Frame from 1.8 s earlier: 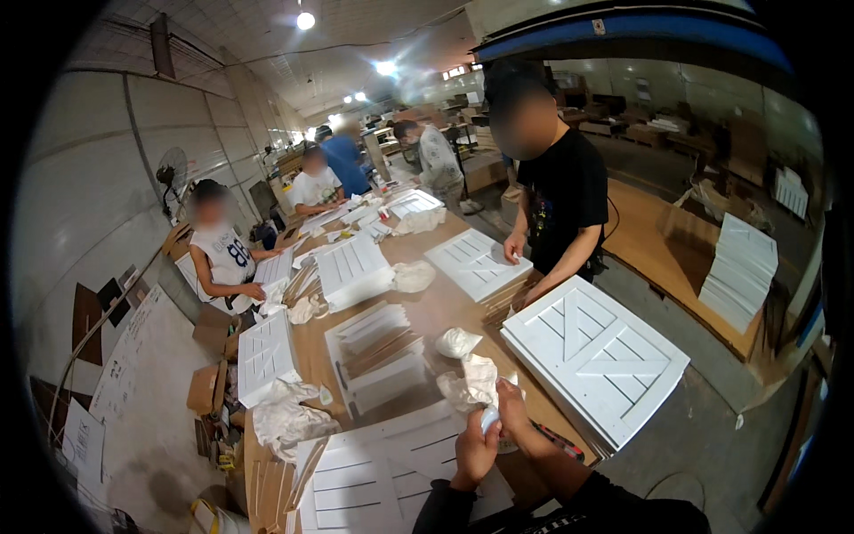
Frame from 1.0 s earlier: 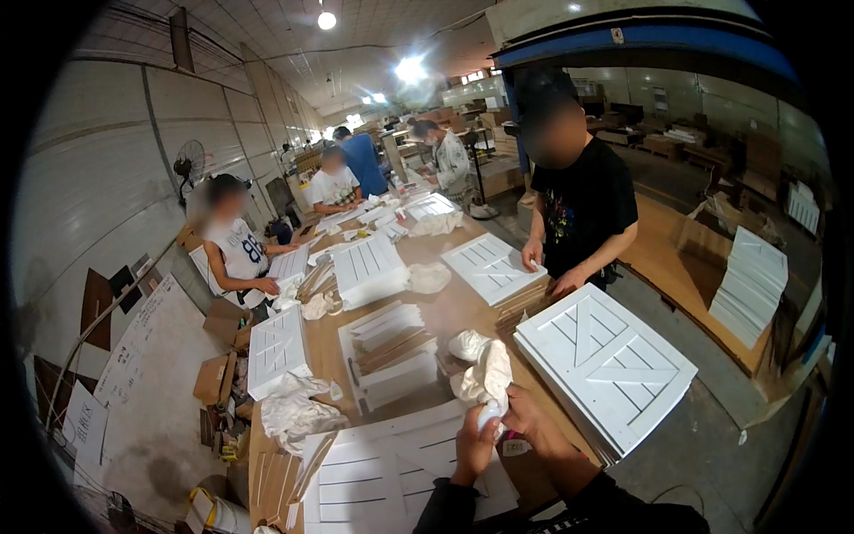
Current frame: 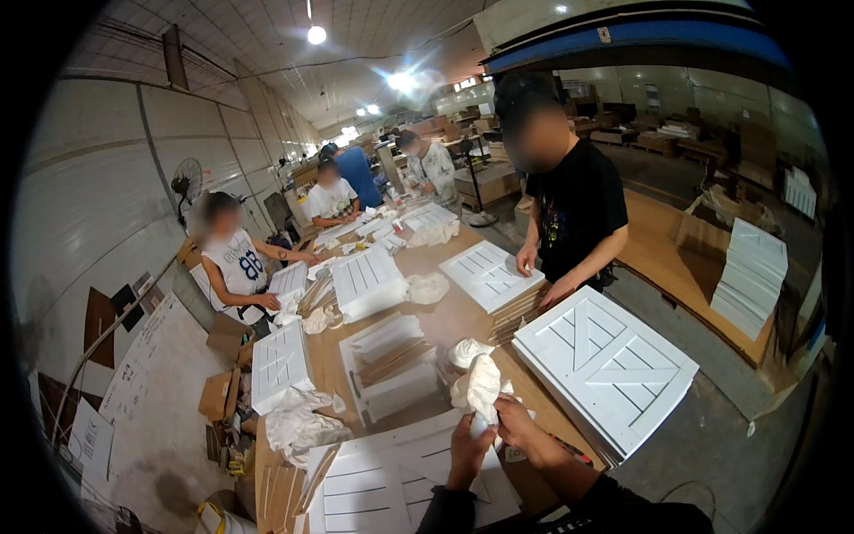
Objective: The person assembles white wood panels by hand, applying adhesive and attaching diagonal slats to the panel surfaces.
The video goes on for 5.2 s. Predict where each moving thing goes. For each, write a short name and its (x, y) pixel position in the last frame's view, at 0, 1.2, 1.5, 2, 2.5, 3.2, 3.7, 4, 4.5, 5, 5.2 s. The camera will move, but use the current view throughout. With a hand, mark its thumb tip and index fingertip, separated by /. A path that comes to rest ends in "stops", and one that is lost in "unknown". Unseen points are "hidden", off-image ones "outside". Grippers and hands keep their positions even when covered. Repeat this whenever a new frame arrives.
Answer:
white cloth rag: (480, 386) (465, 394) (479, 382) (466, 395) (468, 392) (469, 393) (485, 378) (463, 399) (469, 390) stops
small white glue bottle: (480, 425) (470, 425) (461, 426) (473, 424) (475, 424) (472, 424) (431, 447) outside (331, 526) (354, 460) (355, 454)
left hand: (496, 426)/(488, 421) (486, 428)/(471, 419) (480, 427)/(465, 419) (488, 426)/(478, 416) (489, 424)/(478, 411) (489, 428)/(478, 416) (450, 447)/(433, 440) (360, 532)/(354, 525) (334, 528)/(331, 520) (369, 471)/(364, 465) (369, 463)/(367, 458)
right hand: (487, 396)/(475, 393) (473, 393)/(465, 396) (488, 382)/(478, 382) (475, 394)/(464, 397) (476, 402)/(466, 396) (477, 404)/(465, 398) (478, 351)/(474, 347) (451, 374)/(449, 369) (415, 429)/(423, 421) (419, 425)/(427, 418) (422, 424)/(429, 416)

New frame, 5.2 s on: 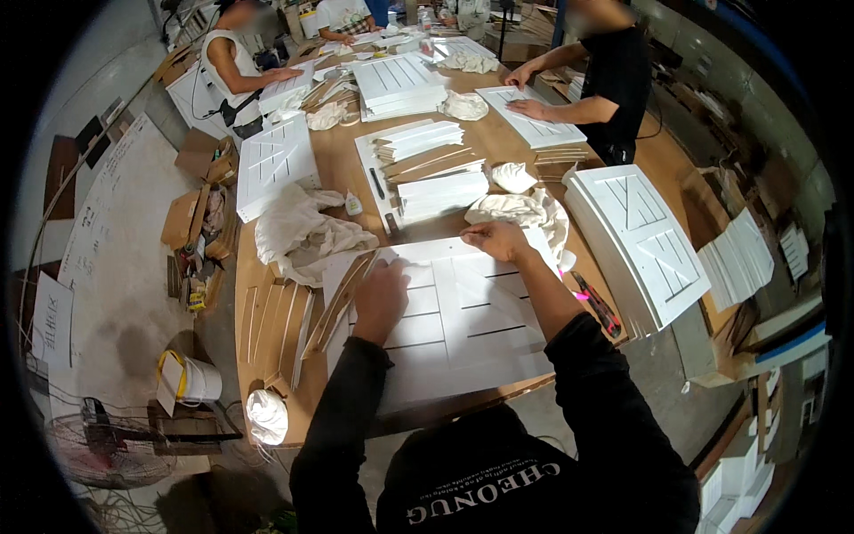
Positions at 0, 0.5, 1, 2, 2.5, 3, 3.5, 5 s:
small white glue bottle: (390, 264) (398, 261) (374, 300) (323, 386) (306, 387) (287, 385) (294, 378) hidden
left hand: (406, 278)/(403, 271) (407, 273)/(402, 271) (395, 301)/(389, 293) (322, 392)/(318, 379) (316, 396)/(305, 392) (294, 390)/(289, 385) (294, 383)/(290, 376) (334, 268)/(332, 259)

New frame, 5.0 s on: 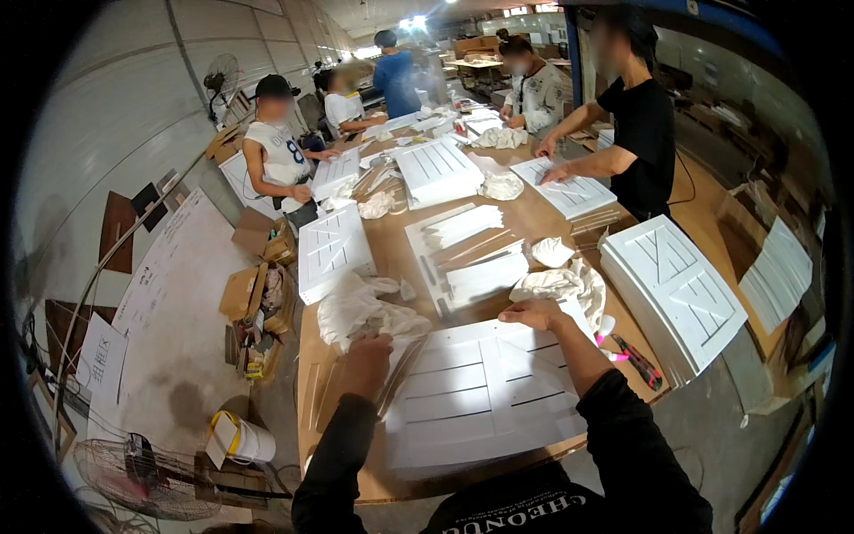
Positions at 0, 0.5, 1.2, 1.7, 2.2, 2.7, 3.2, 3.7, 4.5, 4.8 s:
small white glue bottle: hidden (330, 399) hidden hidden hidden hidden (357, 449) stops
white wood slat: (399, 374) (399, 374) (399, 374) (399, 374) (399, 374) (399, 374) (399, 374) (399, 374) (401, 423) (392, 423)
left hand: (388, 352)/(386, 343) (340, 412)/(333, 409) (376, 410)/(372, 395) (391, 390)/(387, 376) (395, 391)/(391, 378) (392, 404)/(387, 391) (399, 468)/(392, 454) (393, 467)/(388, 453) (373, 459)/(381, 447) (364, 460)/(372, 444)
right hand: (498, 320)/(506, 315) (512, 318)/(520, 316) (557, 333)/(562, 292) (575, 354)/(563, 338) (582, 358)/(570, 359) (590, 343)/(583, 336) (588, 355)/(590, 338) (589, 354)/(589, 330) (425, 404)/(393, 393) (406, 407)/(382, 412)

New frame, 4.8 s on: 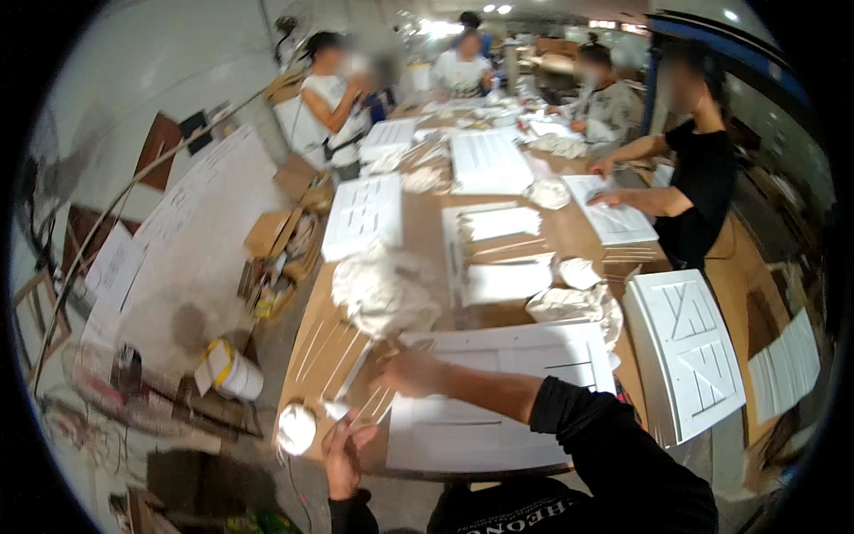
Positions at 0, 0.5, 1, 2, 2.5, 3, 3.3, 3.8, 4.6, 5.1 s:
white wood slat: (378, 395) (459, 337) (441, 357) (484, 367) (494, 364) (484, 367) (478, 372) (468, 378) (444, 389) (438, 394)
left hand: (339, 423)/(352, 410) (421, 409)/(410, 377) (402, 423)/(392, 399) (430, 431)/(425, 405) (434, 431)/(432, 404) (435, 427)/(434, 401) (434, 427)/(433, 402) (432, 425)/(433, 399) (395, 435)/(372, 408) (416, 440)/(394, 414)
right hand: (396, 383)/(372, 382) (419, 376)/(408, 314) (498, 417)/(482, 383) (537, 366)/(532, 337) (534, 364)/(528, 340) (519, 356)/(513, 331) (486, 373)/(475, 350) (447, 421)/(435, 392) (458, 423)/(446, 401) (461, 419)/(447, 401)

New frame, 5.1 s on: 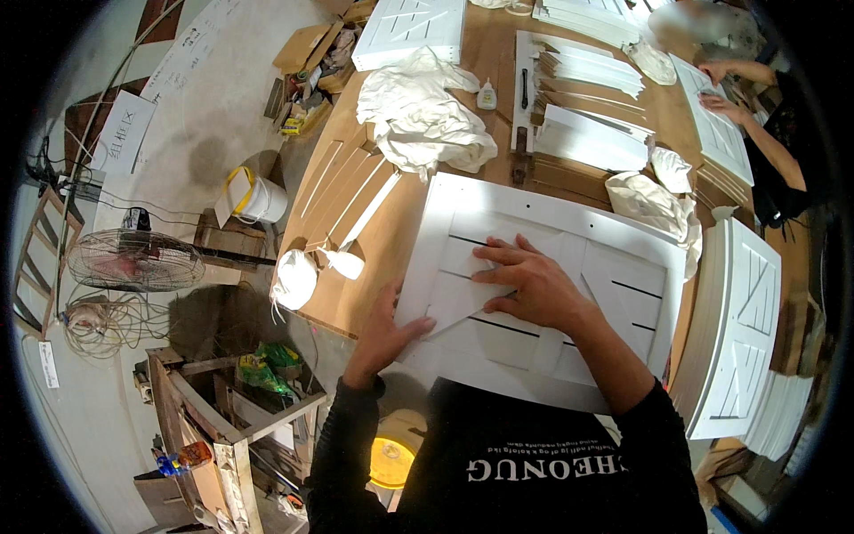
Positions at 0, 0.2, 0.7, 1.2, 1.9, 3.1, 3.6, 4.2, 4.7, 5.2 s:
white wood slat: (470, 299) (469, 298) (475, 302) (475, 303) (473, 306) (485, 294) (490, 293) (489, 288) (497, 278) (490, 269)
white grooved wood panel: (547, 294) (545, 293) (550, 293) (548, 291) (550, 300) (549, 301) (547, 305) (546, 300) (542, 299) (526, 292)
left hand: (429, 323)/(409, 280) (431, 324)/(410, 277) (431, 331)/(407, 276) (429, 332)/(408, 280) (425, 337)/(404, 283) (427, 326)/(399, 283) (426, 326)/(402, 280) (432, 331)/(410, 286) (435, 321)/(417, 268) (434, 309)/(408, 261)
right hand: (491, 312)/(480, 283) (490, 312)/(479, 285) (472, 323)/(463, 294) (469, 325)/(463, 296) (464, 327)/(454, 294) (463, 328)/(455, 291) (465, 321)/(460, 298) (465, 318)/(455, 290) (549, 239)/(575, 207) (542, 236)/(564, 209)

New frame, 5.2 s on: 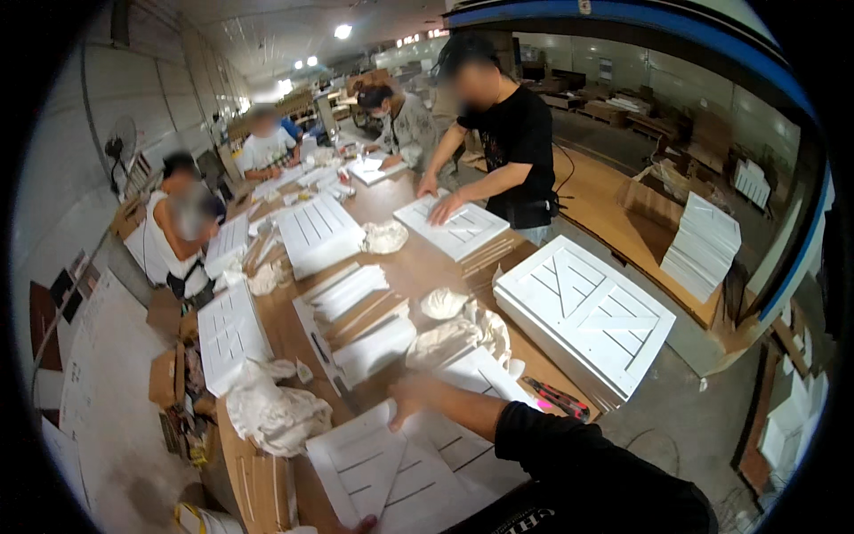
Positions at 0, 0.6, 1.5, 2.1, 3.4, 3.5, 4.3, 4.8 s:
white wood slat: (386, 474) (387, 470) (390, 473) (392, 462) (389, 451) (375, 461) (386, 476) (388, 479)
white grooved wood panel: (420, 467) (434, 462) (429, 461) (441, 453) (426, 455) (414, 467) (421, 457) (422, 458)
left hand: (372, 520)/(337, 506) (377, 516)/(349, 502) (368, 510)/(332, 486) (394, 461)/(397, 442) (395, 471)/(393, 442) (393, 473)/(394, 443) (370, 518)/(322, 490) (375, 522)/(325, 494)
right hand: (396, 431)/(399, 402) (401, 434)/(403, 414) (420, 402)/(417, 365) (492, 402)/(504, 364) (422, 421)/(411, 362) (401, 433)/(391, 379) (410, 435)/(398, 384) (407, 443)/(402, 390)

